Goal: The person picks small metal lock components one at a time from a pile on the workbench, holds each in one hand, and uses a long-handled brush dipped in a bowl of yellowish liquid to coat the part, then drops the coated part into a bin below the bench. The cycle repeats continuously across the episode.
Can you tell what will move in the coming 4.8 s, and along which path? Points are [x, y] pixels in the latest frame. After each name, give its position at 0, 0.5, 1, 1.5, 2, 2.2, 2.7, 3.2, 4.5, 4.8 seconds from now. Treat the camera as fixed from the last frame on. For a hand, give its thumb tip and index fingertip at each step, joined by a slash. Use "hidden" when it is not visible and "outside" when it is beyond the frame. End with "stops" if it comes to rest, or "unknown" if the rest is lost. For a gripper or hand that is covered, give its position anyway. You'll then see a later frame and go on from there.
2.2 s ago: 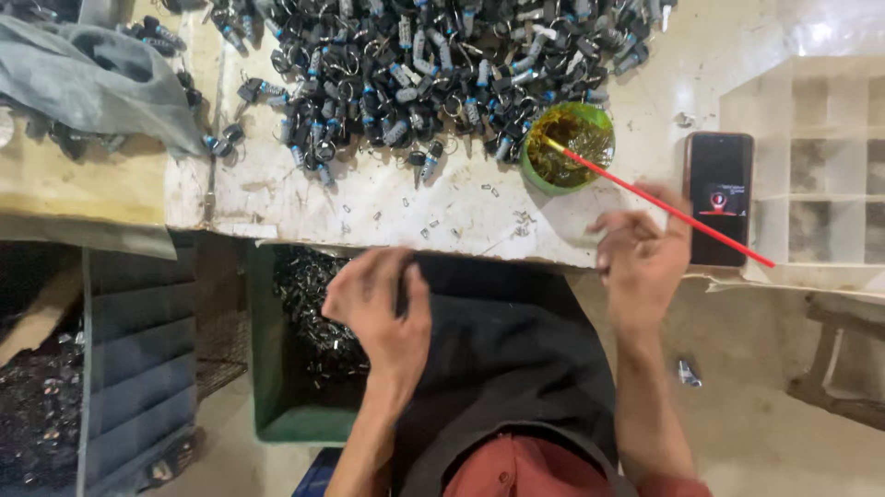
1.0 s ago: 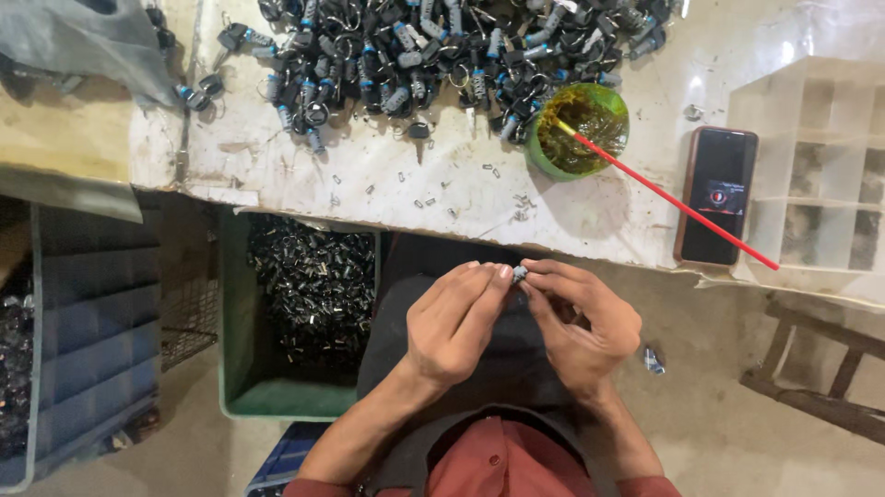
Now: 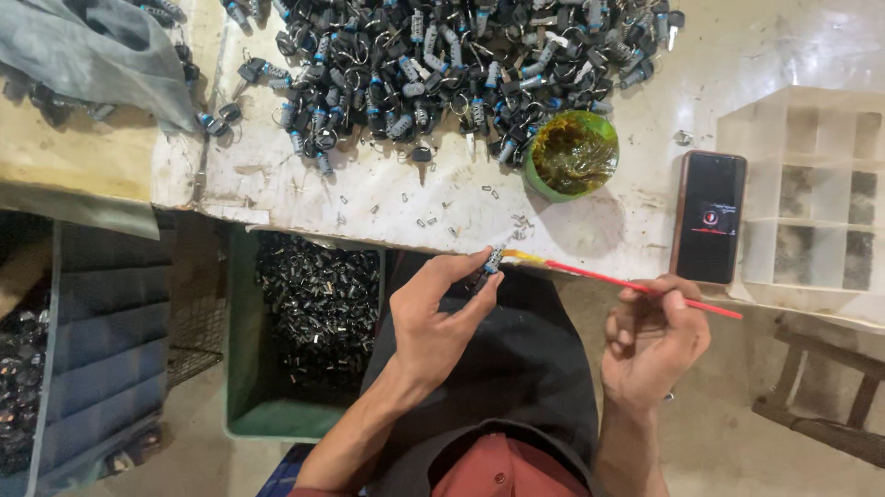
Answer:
long red-handled brush: [622, 283] [662, 225] [671, 204] stops
grey lock cylinder with keys: [491, 264] [358, 265] hidden hidden hidden hidden hidden hidden hidden hidden
grey lock cylinder with keys: hidden hidden [437, 187] [459, 194] [505, 256] [508, 259] [533, 280] [519, 274] hidden hidden
left hand: [494, 280]/[481, 249] [386, 280]/[356, 252] [428, 232]/[426, 210] [463, 210]/[447, 187] [495, 269]/[487, 244] [497, 274]/[490, 255] [521, 306]/[509, 292] [507, 298]/[494, 286] [362, 274]/[348, 248] [427, 169]/[421, 146]
right hand: [689, 298]/[668, 290] [703, 236]/[688, 228] [540, 276]/[546, 255] [533, 247]/[534, 235] [548, 246]/[553, 236] [566, 254]/[570, 248] [554, 281]/[565, 274] [660, 239]/[679, 219] [621, 231]/[625, 224] [524, 264]/[541, 223]

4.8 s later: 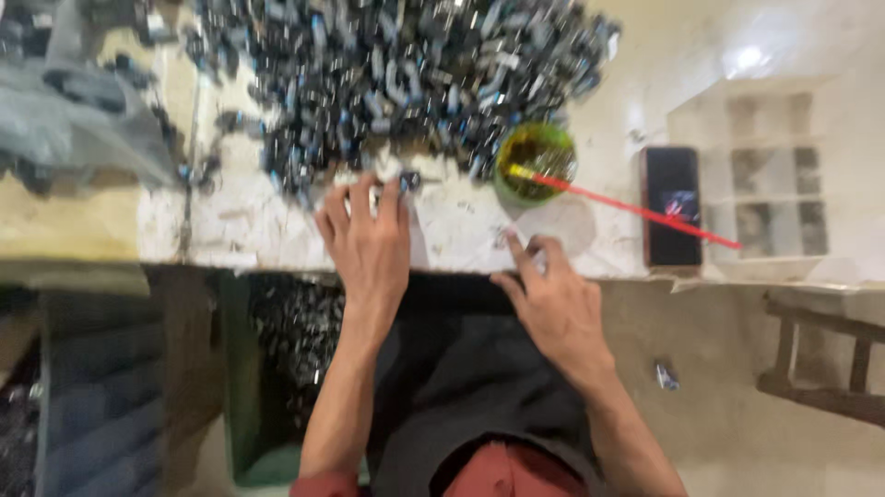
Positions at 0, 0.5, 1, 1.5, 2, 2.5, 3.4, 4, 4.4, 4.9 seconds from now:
long red-handled brush: [625, 207] [625, 207] [625, 207] [625, 207] [625, 207] [670, 224] [664, 237] [623, 208] stops
grey lock cylinder with keys: [401, 185] [414, 261] [424, 269] [503, 301] [528, 297] [490, 283] [388, 283] hidden hidden hidden
grey lock cylinder with keys: hidden [391, 191] [391, 191] [391, 191] [391, 191] [391, 191] [391, 191] [401, 197] [410, 210] [421, 254]
left hand: [399, 201]/[391, 181] [425, 281]/[416, 254] [435, 282]/[426, 257] [513, 316]/[501, 287] [508, 311]/[504, 293] [476, 298]/[467, 273] [400, 292]/[384, 276] [408, 213]/[401, 193] [398, 231]/[404, 200] [422, 268]/[415, 237]
right hand: [503, 279]/[512, 239] [531, 254]/[524, 245] [523, 284]/[528, 266] [524, 293]/[524, 280] [518, 305]/[527, 293] [697, 231]/[662, 222] [691, 243]/[666, 226] [508, 273]/[506, 262] [517, 253]/[514, 246] [544, 243]/[546, 241]

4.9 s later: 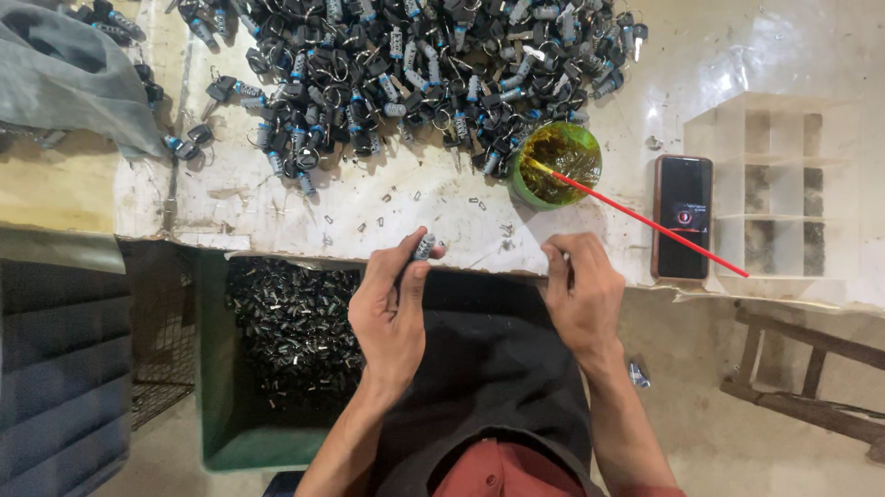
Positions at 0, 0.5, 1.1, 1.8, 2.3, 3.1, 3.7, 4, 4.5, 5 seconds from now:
long red-handled brush: [637, 217] [637, 217] [637, 217] [637, 217] [637, 217] [638, 278] [635, 212] stops
grey lock cylinder with keys: [423, 248] [478, 279] [451, 271] [506, 296] [506, 294] [483, 270] hidden hidden hidden hidden
left hand: [424, 264]/[419, 231] [482, 297]/[471, 264] [456, 285]/[446, 255] [503, 314]/[500, 282] [507, 312]/[502, 278] [483, 288]/[472, 261] [399, 216]/[385, 210] [374, 139]/[358, 152] [379, 183]/[383, 152] [422, 206]/[431, 182]
right hand: [548, 246]/[551, 243] [523, 282]/[523, 272] [513, 291]/[515, 272] [519, 294]/[527, 284] [615, 258]/[626, 238] [690, 296]/[657, 294] [606, 233]/[614, 209] [543, 275]/[544, 264] [510, 281]/[516, 261] [542, 282]/[544, 273]

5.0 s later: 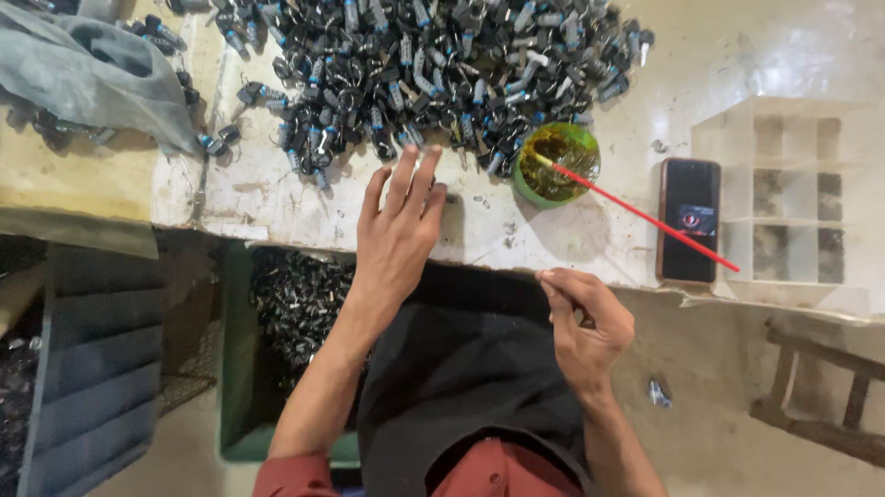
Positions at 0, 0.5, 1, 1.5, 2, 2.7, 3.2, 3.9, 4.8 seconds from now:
long red-handled brush: [636, 211] [636, 211] [636, 211] [636, 211] [636, 211] [636, 211] [636, 211] [663, 224] [603, 281]
grey lock cylinder with keys: hidden [533, 283] [535, 287] [536, 289] [538, 289] [538, 288] [540, 288] [472, 256] [483, 259]
left hand: [432, 208]/[440, 185] [526, 299]/[525, 271] [529, 301]/[525, 271] [529, 303]/[526, 274] [534, 305]/[530, 276] [532, 306]/[530, 275] [534, 305]/[530, 274] [477, 271]/[468, 243] [487, 272]/[478, 244]
right hand: [548, 285]/[550, 275] [549, 290]/[556, 283] [544, 295]/[553, 289] [543, 298]/[553, 295] [547, 298]/[557, 295] [545, 298]/[557, 293] [545, 298]/[557, 294] [704, 238]/[671, 228] [660, 296]/[642, 282]

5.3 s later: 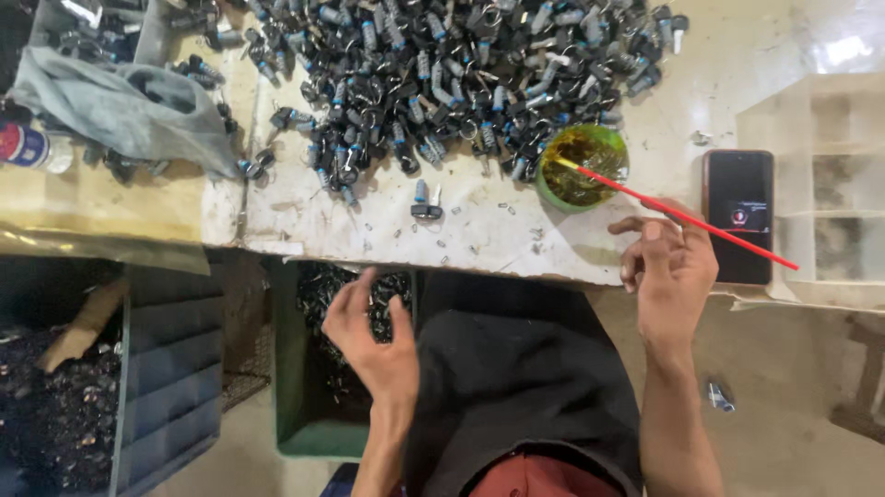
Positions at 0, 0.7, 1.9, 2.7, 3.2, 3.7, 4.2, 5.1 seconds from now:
long red-handled brush: [678, 214] [680, 213] [680, 213] [680, 213] [677, 225] [665, 290] [699, 263] [677, 215]
grey lock cylinder with keys: [422, 200] [438, 257] [544, 294] [552, 296] [527, 282] [509, 262] [500, 267] hidden
grey lock cylinder with keys: hidden [403, 146] [403, 146] [403, 146] [403, 146] [403, 146] [403, 146] [445, 241]
left hand: [399, 294]/[376, 271] [448, 262]/[432, 246] [538, 312]/[533, 289] [540, 313]/[540, 295] [525, 298]/[518, 271] [512, 281]/[499, 253] [503, 284]/[490, 259] [447, 254]/[427, 239]
right hand: [657, 225]/[652, 208] [567, 269]/[573, 251] [564, 298]/[563, 292] [564, 308]/[568, 302] [721, 245]/[712, 223] [733, 309]/[706, 302] [764, 299]/[736, 289] [541, 291]/[544, 252]

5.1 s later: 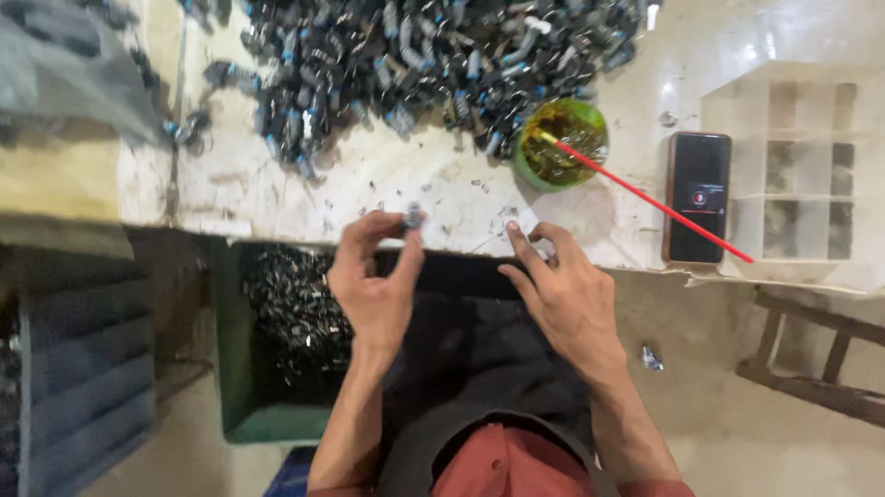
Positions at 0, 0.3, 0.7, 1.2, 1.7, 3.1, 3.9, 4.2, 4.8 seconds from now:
long red-handled brush: [646, 197] [646, 197] [646, 197] [646, 197] [646, 197] [617, 264] [647, 188] stops
grey lock cylinder with keys: [412, 220] [458, 247] [480, 262] [494, 265] [513, 279] [478, 252] hidden hidden hidden
grey lock cylinder with keys: hidden hidden hidden hidden hidden hidden hidden [405, 147] [422, 228]
left hand: [413, 232]/[391, 216] [460, 263]/[447, 237] [483, 277]/[473, 249] [495, 281]/[485, 255] [509, 294]/[502, 274] [481, 266]/[470, 242] [424, 223]/[427, 209] [389, 162]/[397, 138] [427, 231]/[421, 209]
right hand: [508, 271]/[512, 231] [543, 238]/[537, 224] [533, 240]/[535, 229] [539, 249]/[542, 239] [530, 273]/[538, 268] [679, 273]/[657, 267] [594, 213]/[590, 206] [498, 273]/[506, 235] [521, 247]/[518, 236]

